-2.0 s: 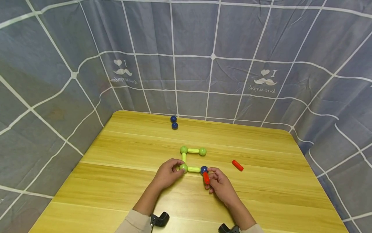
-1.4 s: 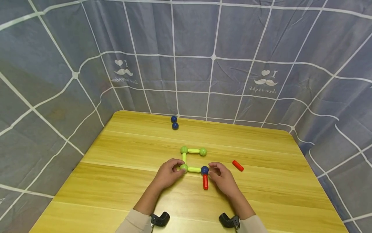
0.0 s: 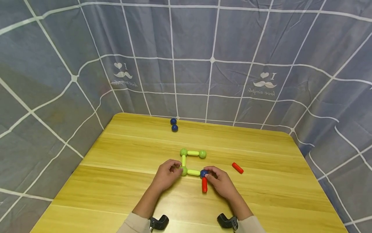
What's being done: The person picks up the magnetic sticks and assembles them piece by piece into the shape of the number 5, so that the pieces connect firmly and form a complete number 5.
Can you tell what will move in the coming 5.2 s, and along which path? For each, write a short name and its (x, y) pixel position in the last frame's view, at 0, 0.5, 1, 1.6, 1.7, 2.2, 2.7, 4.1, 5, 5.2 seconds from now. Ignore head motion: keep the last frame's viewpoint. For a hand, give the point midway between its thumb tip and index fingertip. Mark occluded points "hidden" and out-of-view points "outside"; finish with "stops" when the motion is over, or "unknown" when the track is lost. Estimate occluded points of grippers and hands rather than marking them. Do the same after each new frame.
left hand: (180, 168) (168, 155) (164, 144) (165, 137) (165, 137) (166, 134) (168, 132) (174, 129) (178, 131) (179, 130)

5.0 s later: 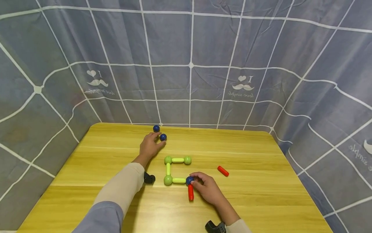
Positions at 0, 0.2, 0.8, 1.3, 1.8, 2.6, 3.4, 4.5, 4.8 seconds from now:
blue magnetic ball: (163, 137) (163, 137) (162, 138) (160, 144) (160, 152) (163, 167) (179, 183) (189, 205) (189, 206)
left hand: (161, 138) (162, 137) (160, 138) (158, 144) (159, 152) (163, 168) (179, 186) (189, 208) (189, 209)

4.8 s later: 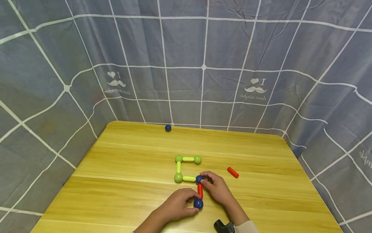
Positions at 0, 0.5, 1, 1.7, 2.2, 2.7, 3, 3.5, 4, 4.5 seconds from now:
left hand: (198, 207) (198, 207) (198, 207) (198, 206) (195, 199) (180, 178) (171, 170) (172, 172) (176, 177) (177, 178)

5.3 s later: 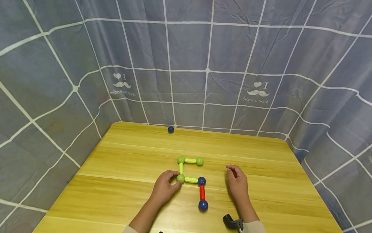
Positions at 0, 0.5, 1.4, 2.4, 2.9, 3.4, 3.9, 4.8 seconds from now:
red magnetic stick: (235, 175) (235, 175) (232, 176) (229, 177) (229, 177) (228, 176) (217, 179) (195, 207)
right hand: (226, 168) (235, 168) (228, 172) (222, 176) (226, 177) (223, 175) (213, 181) (191, 209)

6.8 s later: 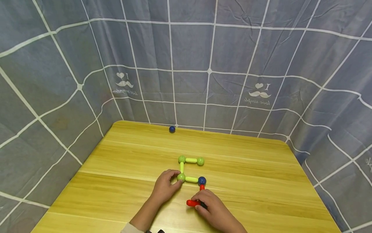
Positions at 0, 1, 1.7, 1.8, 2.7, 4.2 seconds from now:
left hand: (180, 178) (180, 178) (180, 178) (180, 178) (180, 177) (161, 144)
right hand: (190, 205) (197, 207) (200, 207) stops

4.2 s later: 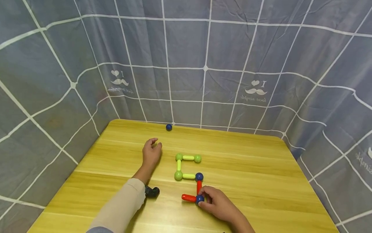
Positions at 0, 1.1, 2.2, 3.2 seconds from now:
left hand: (157, 142) (166, 128) stops

